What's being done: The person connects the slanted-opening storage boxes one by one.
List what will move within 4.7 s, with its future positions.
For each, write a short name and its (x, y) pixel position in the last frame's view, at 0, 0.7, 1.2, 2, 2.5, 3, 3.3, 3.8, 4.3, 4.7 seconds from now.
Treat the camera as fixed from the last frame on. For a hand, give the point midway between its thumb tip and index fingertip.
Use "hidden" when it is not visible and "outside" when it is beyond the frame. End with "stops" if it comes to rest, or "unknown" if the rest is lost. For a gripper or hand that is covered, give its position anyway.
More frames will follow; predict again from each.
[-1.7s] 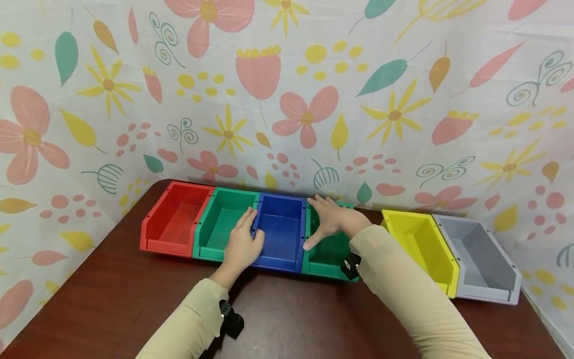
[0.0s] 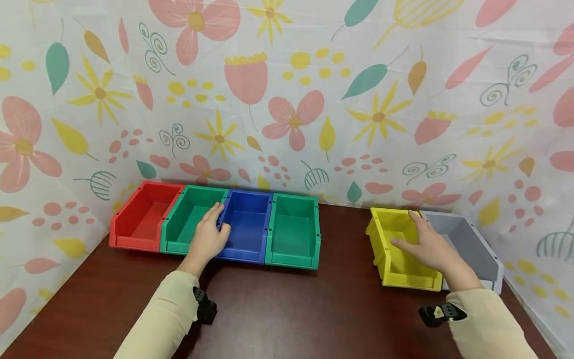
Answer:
yellow storage box: (404, 248) (386, 244) (370, 241) (358, 226) (353, 225) stops
left hand: (234, 213) (267, 209) (287, 209) (281, 208) stops
right hand: (410, 223) (397, 223) (403, 224) (393, 212) (387, 212) (385, 209) (383, 207) (379, 208) (350, 205) (338, 204)

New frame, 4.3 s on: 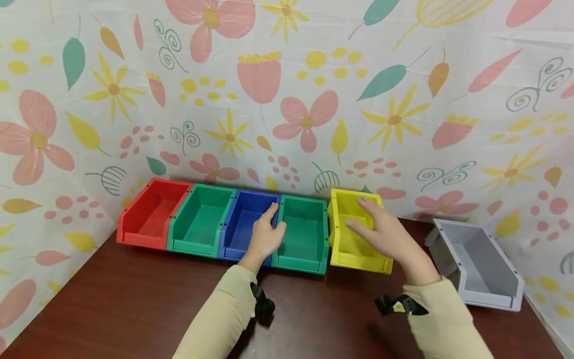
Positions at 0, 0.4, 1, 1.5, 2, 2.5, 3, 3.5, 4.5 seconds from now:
right hand: (362, 210) (348, 208) unknown

